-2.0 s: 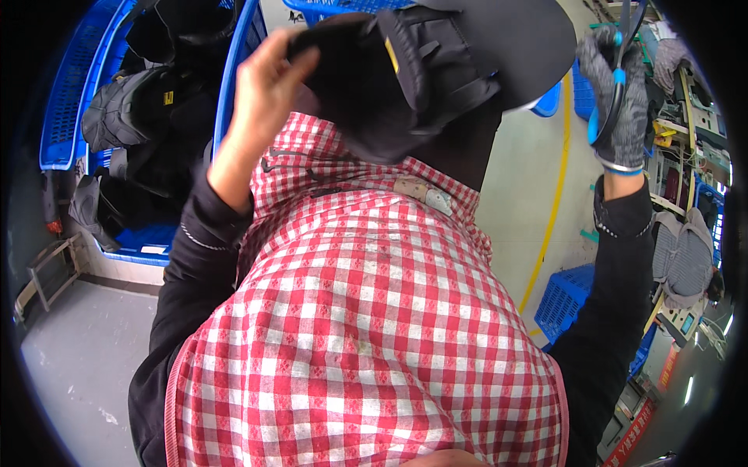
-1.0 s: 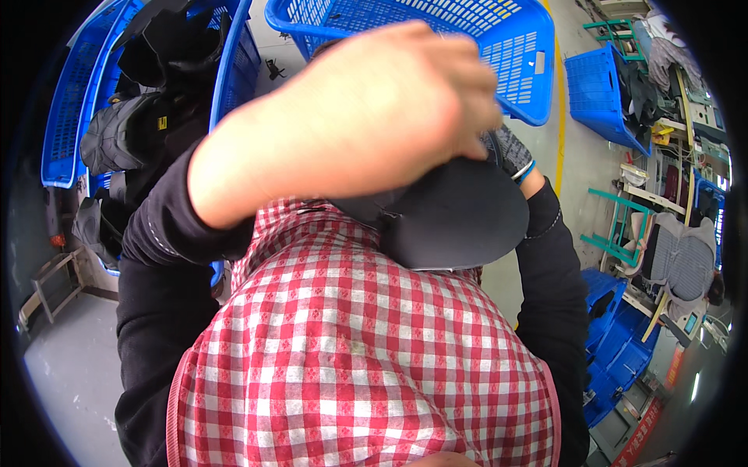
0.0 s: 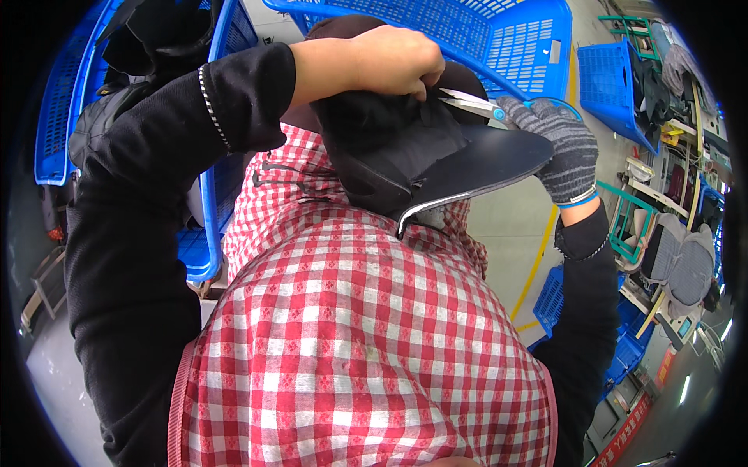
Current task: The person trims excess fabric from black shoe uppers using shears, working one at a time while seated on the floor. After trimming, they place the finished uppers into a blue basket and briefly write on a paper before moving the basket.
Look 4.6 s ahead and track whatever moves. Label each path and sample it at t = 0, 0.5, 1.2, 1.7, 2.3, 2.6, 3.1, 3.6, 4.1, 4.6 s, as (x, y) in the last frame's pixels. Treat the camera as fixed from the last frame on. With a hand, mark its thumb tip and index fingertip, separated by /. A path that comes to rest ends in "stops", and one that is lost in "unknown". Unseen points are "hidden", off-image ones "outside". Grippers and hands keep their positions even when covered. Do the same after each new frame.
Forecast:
black shoe upper: (409, 146) (404, 141) (404, 140) (405, 138) (406, 133) outside (400, 72) (395, 76) (399, 80) (400, 80)
blue-handled shears: (500, 114) (483, 108) (476, 101) (474, 96) (501, 101) (631, 108) (463, 90) (453, 161) (454, 159) (452, 152)
left hand: (417, 91)/(424, 82) (417, 82)/(423, 77) (418, 83)/(426, 77) (420, 79)/(428, 72) (393, 67)/(404, 32) outside (385, 88)/outside (392, 110)/(353, 5) (397, 114)/(362, 8) (401, 107)/(363, 6)
right hand: (520, 123)/(509, 98) (509, 117)/(491, 92) (492, 110)/(482, 88) (489, 106)/(479, 86) (501, 119)/(503, 95) (603, 90)/(601, 82) (430, 115)/(443, 77) (432, 175)/(436, 149) (437, 170)/(444, 144) (435, 159)/(447, 131)

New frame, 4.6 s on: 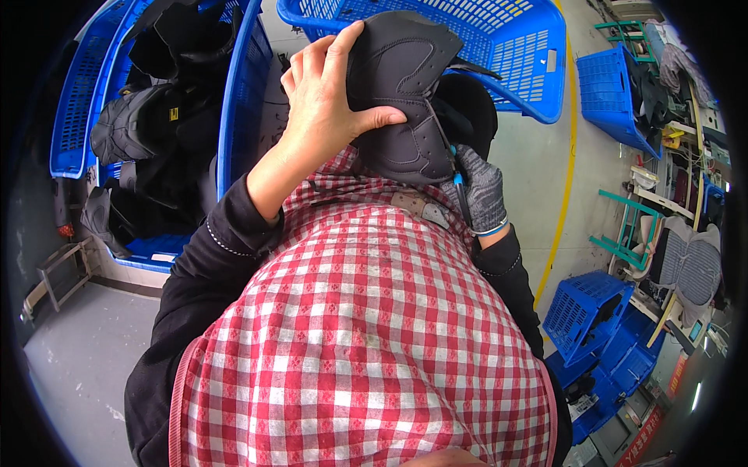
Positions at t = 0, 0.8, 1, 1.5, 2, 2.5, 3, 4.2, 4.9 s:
black shoe upper: (400, 96) (398, 93) (390, 88) (368, 73) (391, 85) (379, 79) (411, 90) (425, 93) (425, 92)
blue-handled shears: (455, 166) (452, 162) (453, 160) (494, 182) (459, 140) (484, 94) (534, 160) (474, 165) (474, 161)
right hand: (438, 173)/(449, 146) (435, 176)/(445, 143) (439, 172)/(448, 142) (499, 176)/(483, 164) (424, 160)/(438, 130) (457, 102)/(457, 88) (536, 149)/(513, 146) (478, 182)/(453, 154) (472, 167)/(455, 159)

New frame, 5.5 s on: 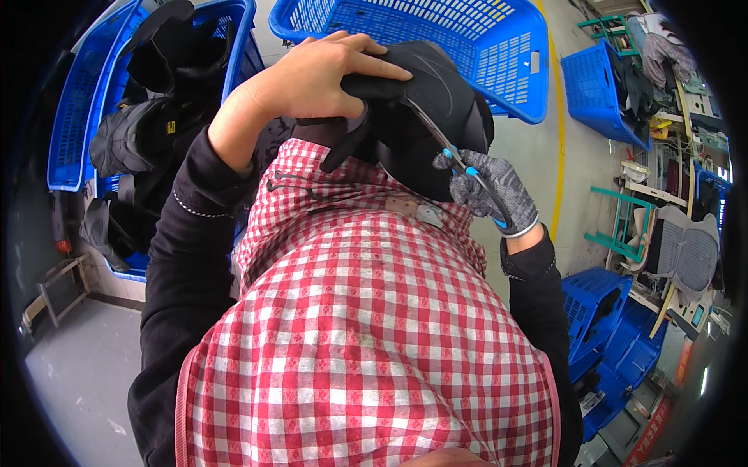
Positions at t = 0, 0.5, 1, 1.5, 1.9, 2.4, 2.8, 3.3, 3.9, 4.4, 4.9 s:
black shoe upper: (415, 103) (416, 100) (406, 99) (404, 101) (402, 105) (400, 101) (414, 78) (419, 79) (417, 80) (405, 103) (375, 113)
blue-handled shears: (458, 161) (455, 160) (445, 163) (442, 163) (439, 158) (439, 163) (460, 115) (467, 89) (487, 127) (515, 133) (459, 107)
left hand: (348, 99)/(398, 76) (354, 102)/(402, 77) (337, 110)/(380, 86) (329, 106)/(373, 92) (338, 99)/(373, 94) (339, 95)/(372, 89) (371, 106)/(389, 77) (385, 131)/(405, 90) (375, 89)/(372, 70) (417, 90)/(421, 58) (352, 128)/(376, 79)
right hand: (459, 169)/(441, 162) (458, 162)/(435, 165) (447, 163)/(430, 168) (445, 163)/(426, 170) (434, 179)/(423, 162) (437, 171)/(431, 153) (473, 109)/(450, 100) (413, 95)/(449, 74) (482, 129)/(461, 110) (488, 132)/(486, 106) (427, 132)/(436, 82)

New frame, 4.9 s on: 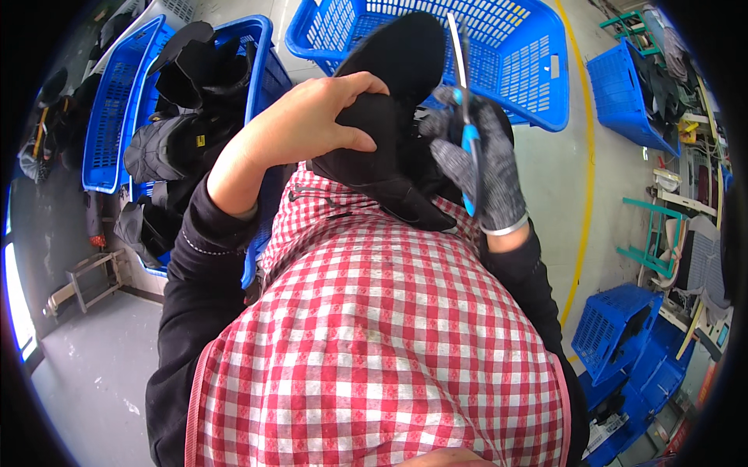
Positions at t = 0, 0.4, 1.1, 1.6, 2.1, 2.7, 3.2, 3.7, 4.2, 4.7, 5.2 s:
black shoe upper: (386, 126) (408, 164) (381, 126) (390, 131) (375, 123) (382, 123) stops
blue-handled shears: (465, 117) (462, 167) (437, 142) (438, 144) (432, 171) (425, 177) (433, 189) (426, 184) stops
left hand: (365, 142)/(386, 94) (385, 145)/(399, 125) (351, 168)/(371, 164) (391, 165)/(400, 127) (372, 131)/(374, 116) (378, 135)/(381, 125) (372, 138)/(376, 129) (375, 145)/(379, 134) stops
right hand: (434, 144)/(442, 93) (427, 177)/(437, 146) (403, 171)/(434, 129) (413, 155)/(428, 128) (423, 184)/(412, 167) (422, 182)/(412, 170) (412, 211)/(439, 178) (411, 206)/(435, 171) (411, 205)/(431, 171) stops

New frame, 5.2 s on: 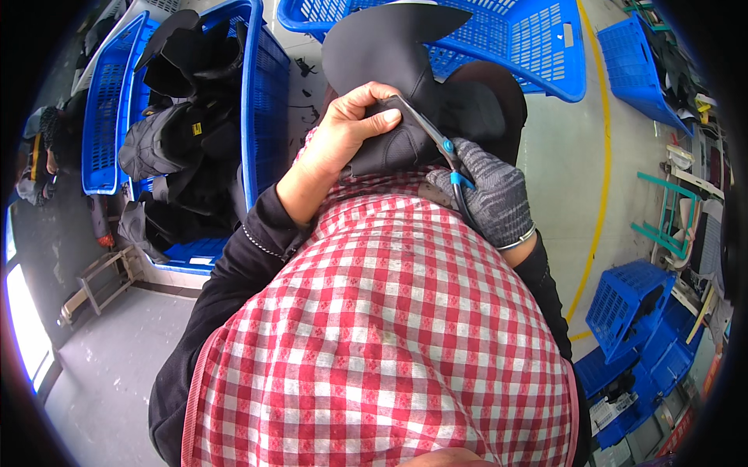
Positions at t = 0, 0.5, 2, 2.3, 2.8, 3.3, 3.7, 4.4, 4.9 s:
black shoe upper: (403, 93) (422, 76) (424, 95) stops
blue-handled shears: (450, 153) (467, 151) (492, 156) (496, 156) (500, 152) (504, 145) (505, 144) (493, 135) (520, 120)
left hand: (395, 116)/(401, 101) (425, 87)/(434, 76) (421, 116)/(427, 99) (422, 116)/(431, 101) (422, 117)/(431, 101) (429, 92)/(434, 72) (433, 86)/(433, 79) (428, 94)/(426, 91) (402, 90)/(406, 71)
right hand: (436, 178)/(452, 143) (455, 175)/(445, 142) (490, 159)/(473, 148) (495, 175)/(477, 165) (488, 179)/(485, 151) (491, 176)/(492, 146) (498, 159)/(490, 148) (482, 160)/(481, 130) (519, 121)/(495, 113)

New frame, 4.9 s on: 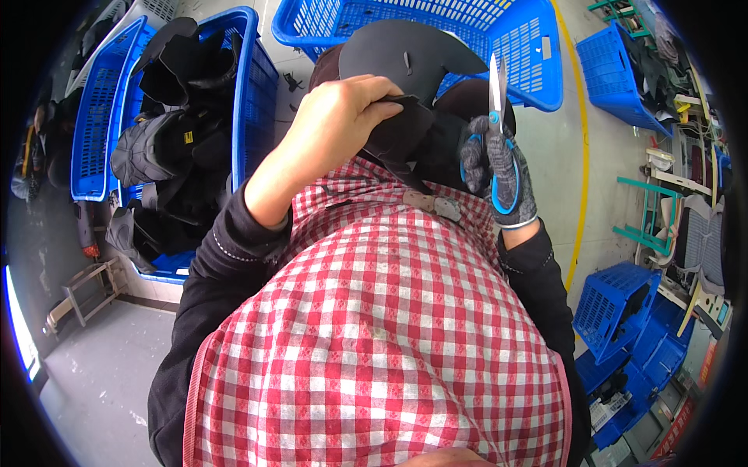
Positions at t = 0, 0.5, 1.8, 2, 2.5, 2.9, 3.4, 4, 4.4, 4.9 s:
black shoe upper: (411, 107) (326, 120) (375, 51) (390, 66) (431, 98) (427, 86) (402, 99) (406, 98) stops
blue-handled shears: (498, 131) (482, 99) (534, 141) (525, 147) (565, 118) (557, 127) (457, 147) (452, 148) (456, 143) (454, 141)
left hand: (387, 105)/(392, 87) (277, 101)/(286, 95) (446, 100)/(445, 96) (438, 140)/(440, 134) (415, 89)/(421, 79) (425, 88)/(429, 74) (404, 105)/(415, 95) (414, 100)/(417, 89) (423, 98)/(432, 88) (422, 96)/(429, 85)
right hand: (497, 132)/(474, 125) (454, 118)/(460, 85) (531, 121)/(521, 107) (509, 124)/(505, 114) (498, 116)/(538, 91) (563, 117)/(542, 107) (443, 158)/(440, 134) (432, 164)/(434, 133) (434, 155)/(434, 131) (436, 156)/(436, 136)

